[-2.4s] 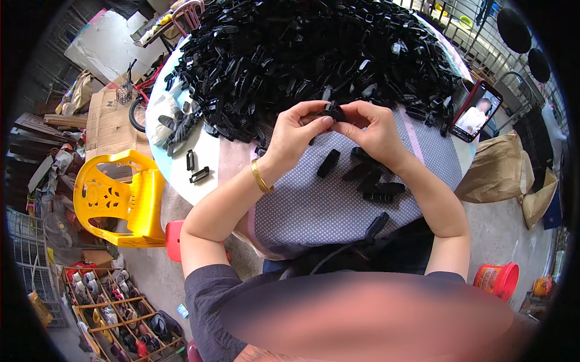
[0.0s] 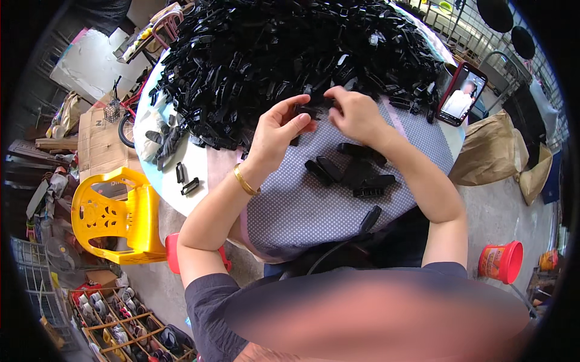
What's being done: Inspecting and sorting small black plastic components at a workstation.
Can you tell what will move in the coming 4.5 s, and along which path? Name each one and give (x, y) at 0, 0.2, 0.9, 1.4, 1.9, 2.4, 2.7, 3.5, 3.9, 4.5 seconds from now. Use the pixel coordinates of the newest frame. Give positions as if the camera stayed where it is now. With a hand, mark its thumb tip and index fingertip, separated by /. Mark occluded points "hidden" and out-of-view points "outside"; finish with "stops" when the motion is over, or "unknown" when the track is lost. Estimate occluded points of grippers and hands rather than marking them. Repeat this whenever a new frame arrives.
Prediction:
black plastic clip: (306, 111) (311, 113) (313, 115) (318, 120) (358, 174) hidden hidden hidden hidden hidden
black plastic clip: hidden hidden hidden hidden hidden (331, 126) (330, 131) (322, 111) (322, 110) (316, 114)
left hand: (306, 115)/(307, 99) (311, 119)/(312, 107) (311, 122)/(310, 102) (309, 119)/(316, 106) (343, 183)/(357, 155) (319, 144)/(326, 122) (319, 141)/(324, 119) (316, 119)/(319, 106) (314, 119)/(317, 101) (302, 110)/(313, 99)
right hand: (331, 109)/(327, 96) (334, 102)/(325, 94) (322, 117)/(321, 111) (312, 137)/(311, 126) (345, 108)/(340, 94) (327, 135)/(328, 124) (330, 138)/(323, 122) (337, 97)/(323, 91) (331, 109)/(324, 101) (315, 132)/(313, 118)

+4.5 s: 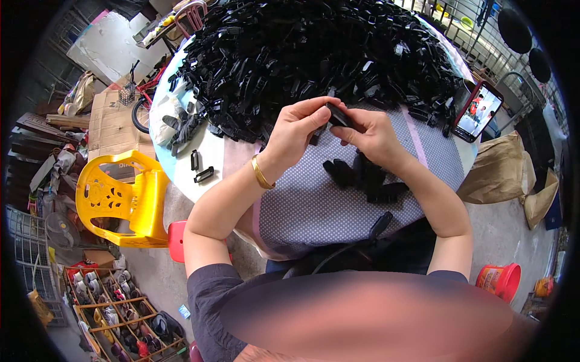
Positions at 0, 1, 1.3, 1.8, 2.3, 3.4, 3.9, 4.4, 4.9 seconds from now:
black plastic clip: (338, 116) (375, 190) stops
black plastic clip: hidden hidden hidden (359, 102) (342, 102) (344, 106) (348, 110) (357, 154) (351, 153)
left hand: (324, 110)/(335, 101) (311, 143)/(305, 118) (349, 131)/(342, 116) (344, 106)/(346, 96) (333, 103)/(328, 96) (337, 114)/(340, 98) (341, 108)/(348, 96) (363, 168)/(370, 152) (349, 108)/(355, 94)
right hand: (334, 133)/(332, 120) (362, 126)/(355, 123) (368, 104)/(364, 96) (376, 115)/(374, 107) (354, 110)/(354, 104) (352, 119)/(347, 100) (342, 129)/(344, 112) (374, 142)/(365, 129) (372, 114)/(378, 106)

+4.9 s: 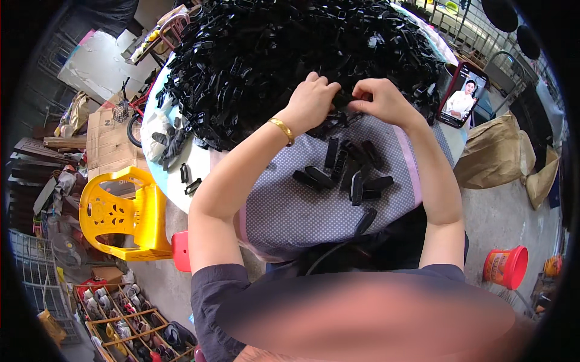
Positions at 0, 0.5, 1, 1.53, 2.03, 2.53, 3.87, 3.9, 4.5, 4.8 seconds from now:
black plastic clip: (343, 99) (328, 91) (325, 98) (340, 88) (324, 98) (328, 102) (339, 167) stops
black plastic clip: hidden hidden hidden hidden hidden hidden (344, 96) (342, 96) (324, 96) (327, 98)
left hand: (329, 107)/(333, 92) (320, 98)/(311, 75) (318, 102)/(318, 85) (313, 95)/(312, 80) (316, 102)/(316, 85) (314, 99)/(312, 77) (307, 113)/(311, 110) (307, 114)/(310, 111) (314, 100)/(316, 87) (315, 100)/(317, 86)
right hand: (350, 111)/(356, 101) (334, 102)/(335, 91) (332, 109)/(328, 89) (335, 99)/(332, 84) (328, 111)/(327, 94) (324, 110)/(332, 94) (340, 102)/(333, 83) (339, 102)/(332, 83) (331, 106)/(327, 89) (330, 108)/(328, 91)

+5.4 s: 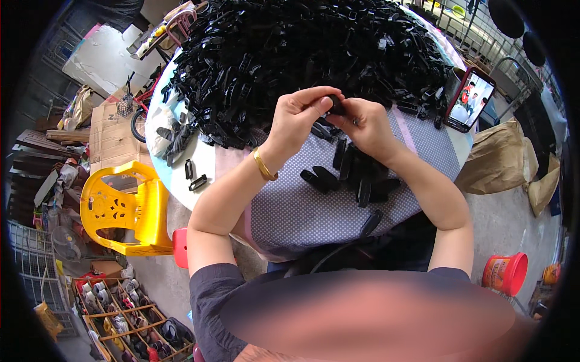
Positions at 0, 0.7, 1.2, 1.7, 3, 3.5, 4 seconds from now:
black plastic clip: (335, 105) (333, 162) (333, 162) (333, 162) hidden hidden hidden
black plastic clip: hidden (308, 88) (311, 84) (338, 89) hidden hidden (340, 206)
left hand: (329, 99)/(338, 91) (315, 95)/(313, 83) (318, 87)/(312, 79) (329, 98)/(331, 85) (364, 204)/(375, 191) (369, 204)/(380, 186) (326, 94)/(320, 87)
right hand: (330, 120)/(333, 110) (358, 101)/(351, 88) (364, 81)/(354, 75) (345, 100)/(343, 81) (290, 145)/(274, 132) (331, 122)/(322, 113) (366, 96)/(363, 91)

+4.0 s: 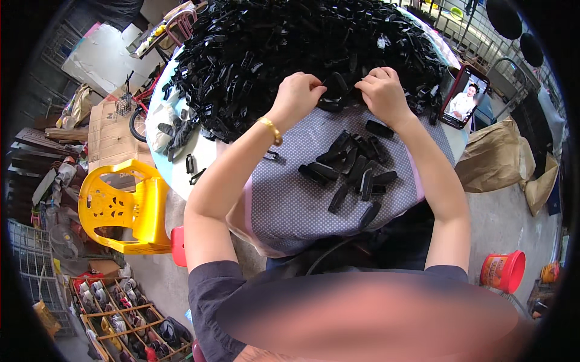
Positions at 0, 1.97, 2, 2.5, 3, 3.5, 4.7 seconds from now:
black plastic clip: hidden (336, 92) (337, 91) (333, 88) (336, 95) (363, 145) (366, 190)
black plastic clip: hidden hidden hidden hidden hidden (362, 105) (336, 82)
left hand: (324, 91)/(319, 85) (327, 96)/(329, 84) (328, 96)/(330, 84) (329, 92)/(331, 77) (327, 92)/(335, 83) (356, 151)/(363, 129) (325, 88)/(325, 72)
right hand: (363, 93)/(360, 88) (344, 87)/(340, 88) (344, 87)/(340, 88) (338, 93)/(339, 86) (331, 108)/(333, 100) (361, 108)/(357, 95) (349, 92)/(344, 74)

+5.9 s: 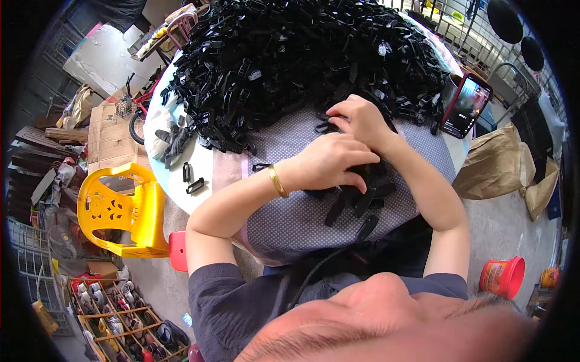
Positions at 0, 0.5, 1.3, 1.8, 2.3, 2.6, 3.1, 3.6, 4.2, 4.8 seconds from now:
black plastic clip: (361, 172) (353, 186) (353, 186) (353, 186) (353, 186) (353, 186) (353, 186) hidden hidden hidden
black plastic clip: hidden (341, 98) (342, 105) (338, 104) (338, 102) (338, 107) (342, 171) (353, 191) stops
left hand: (357, 176)/(368, 159) (294, 90)/(302, 78) (334, 114)/(338, 96) (329, 108)/(336, 94) (324, 98)/(329, 84) (326, 99)/(337, 91) (346, 151)/(351, 139) (322, 115)/(325, 102) (326, 97)/(334, 87) (332, 102)/(334, 88)
right hand: (332, 121)/(329, 114) (350, 106)/(342, 88) (343, 118)/(336, 88) (345, 100)/(343, 99) (335, 107)/(340, 100) (332, 122)/(332, 113) (345, 135)/(336, 128) (352, 102)/(343, 90) (350, 99)/(342, 93) (344, 101)/(341, 88)

